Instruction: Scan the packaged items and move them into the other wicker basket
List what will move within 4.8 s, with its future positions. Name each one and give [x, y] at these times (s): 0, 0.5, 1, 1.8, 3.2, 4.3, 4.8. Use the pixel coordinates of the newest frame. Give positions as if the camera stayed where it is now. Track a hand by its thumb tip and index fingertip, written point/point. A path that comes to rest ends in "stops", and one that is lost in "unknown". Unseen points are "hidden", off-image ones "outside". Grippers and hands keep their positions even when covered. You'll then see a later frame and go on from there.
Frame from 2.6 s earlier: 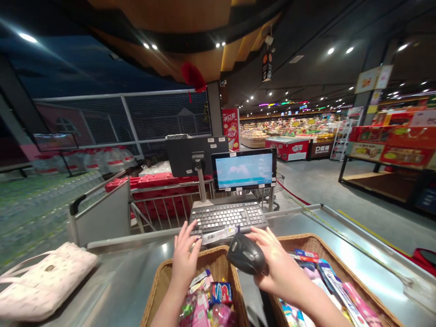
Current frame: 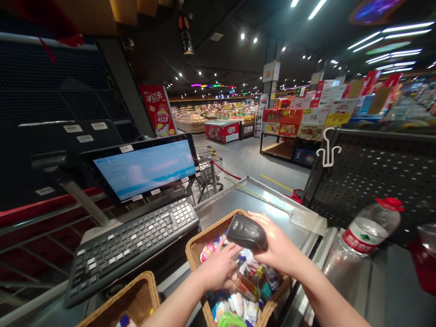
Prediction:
black barcode scanner: [247, 233] [222, 226] [178, 248] [149, 277] outside [224, 258] [243, 241]
orange glue stick: [245, 285] [195, 257] [145, 241] [120, 249] outside hidden hidden
left hand: [237, 292]/[239, 275] [178, 275]/[179, 264] [119, 264]/[121, 258] [83, 281]/[86, 274] outside [212, 286]/[224, 269] [250, 261]/[256, 253]
right hand: [254, 251]/[242, 224] [226, 244]/[219, 222] [188, 266]/[172, 246] [171, 300]/[144, 278] outside [234, 280]/[213, 254] [258, 260]/[237, 237]

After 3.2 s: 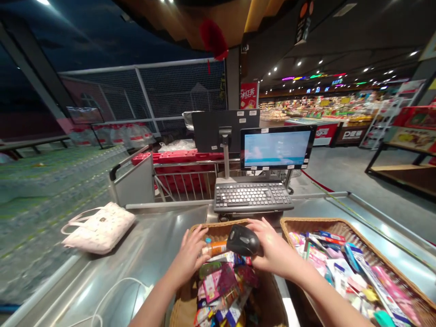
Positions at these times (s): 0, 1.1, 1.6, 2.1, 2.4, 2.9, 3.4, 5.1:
black barcode scanner: [244, 242] [375, 230] [394, 232] [395, 232] [373, 226] [338, 221] [327, 229] [247, 242]
slim dark pen package: hidden hidden hidden hidden [312, 215] [297, 200] [288, 205] [219, 245]
left hand: [209, 255]/[207, 250] [319, 254]/[335, 249] [363, 266]/[370, 264] unknown
right hand: [256, 259]/[241, 239] [388, 252]/[362, 222] [417, 258]/[385, 224] [420, 258]/[389, 229] [385, 246]/[364, 218] [355, 242]/[331, 215] [348, 255]/[321, 227] [257, 262]/[243, 241]

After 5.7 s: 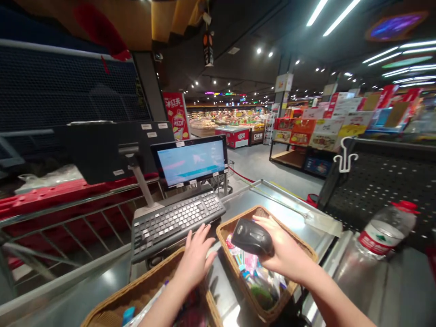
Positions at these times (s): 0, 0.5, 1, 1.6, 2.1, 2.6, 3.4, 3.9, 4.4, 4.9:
black barcode scanner: [252, 238] [282, 218] [281, 213] [275, 214] [250, 219] [236, 230] [225, 240] [207, 254] [182, 288] [171, 316]
white and red chocolate box: [267, 251] [267, 251] [257, 242] [242, 229] [204, 216] [184, 220] [172, 229] [156, 249] [141, 293] outside
left hand: [212, 252]/[216, 244] [271, 246]/[271, 234] unknown
right hand: [264, 256]/[247, 231] [293, 232]/[279, 212] [292, 226]/[277, 208] [281, 227]/[270, 207] [262, 233]/[245, 217] [252, 245]/[231, 229] [241, 254]/[219, 237] [226, 269]/[202, 253] [201, 305]/[178, 293] outside/[170, 304]

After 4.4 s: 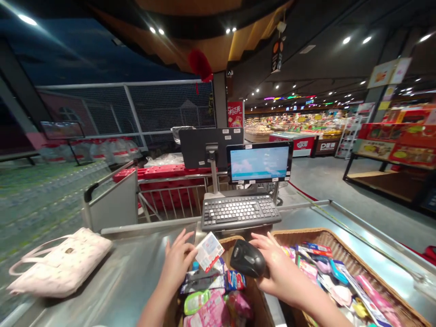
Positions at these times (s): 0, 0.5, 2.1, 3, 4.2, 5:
black barcode scanner: [248, 259] [236, 275] [376, 247] [349, 236] [302, 239] [256, 262]
white and red chocolate box: [208, 252] [206, 292] hidden hidden hidden [211, 295]
slim white and purple pen package: hidden hidden hidden [297, 208] [255, 216] [213, 270]
left hand: [194, 250]/[196, 258] [193, 285]/[195, 290] unknown
right hand: [264, 280]/[245, 260] [250, 293]/[235, 266] [392, 269]/[371, 244] [360, 254]/[343, 229] [321, 261]/[295, 235] [272, 280]/[251, 259]

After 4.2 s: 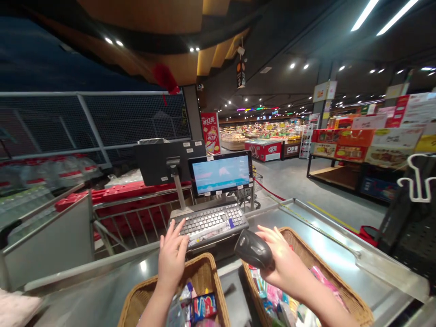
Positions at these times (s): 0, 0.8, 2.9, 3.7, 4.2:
black barcode scanner: [254, 250] [210, 287] [323, 240] [280, 239] [268, 244]
slim white and purple pen package: [213, 233] [169, 308] hidden hidden hidden
small blue stick pack: hidden hidden hidden [250, 217] [237, 218]
left hand: [188, 237]/[190, 248] [137, 317]/outside unknown
right hand: [270, 270]/[248, 248] [225, 304]/[205, 285] [336, 258]/[317, 231] [293, 258]/[273, 233] [282, 264]/[262, 242]

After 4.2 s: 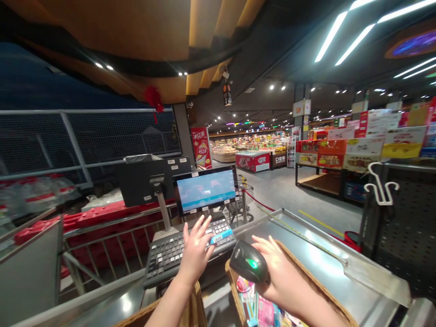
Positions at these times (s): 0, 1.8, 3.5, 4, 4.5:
black barcode scanner: [249, 263] outside [286, 259] [265, 254] [234, 273]
small blue stick pack: [221, 236] outside hidden hidden hidden
pink flat packet: hidden [232, 315] hidden [238, 240] [211, 240]
left hand: [212, 242]/[214, 241] outside [268, 268]/[272, 271] [220, 240]/[221, 248] [193, 244]/[195, 252]
right hand: [262, 283]/[243, 261] outside [299, 279]/[278, 248] [278, 275]/[261, 249] [250, 292]/[231, 269]

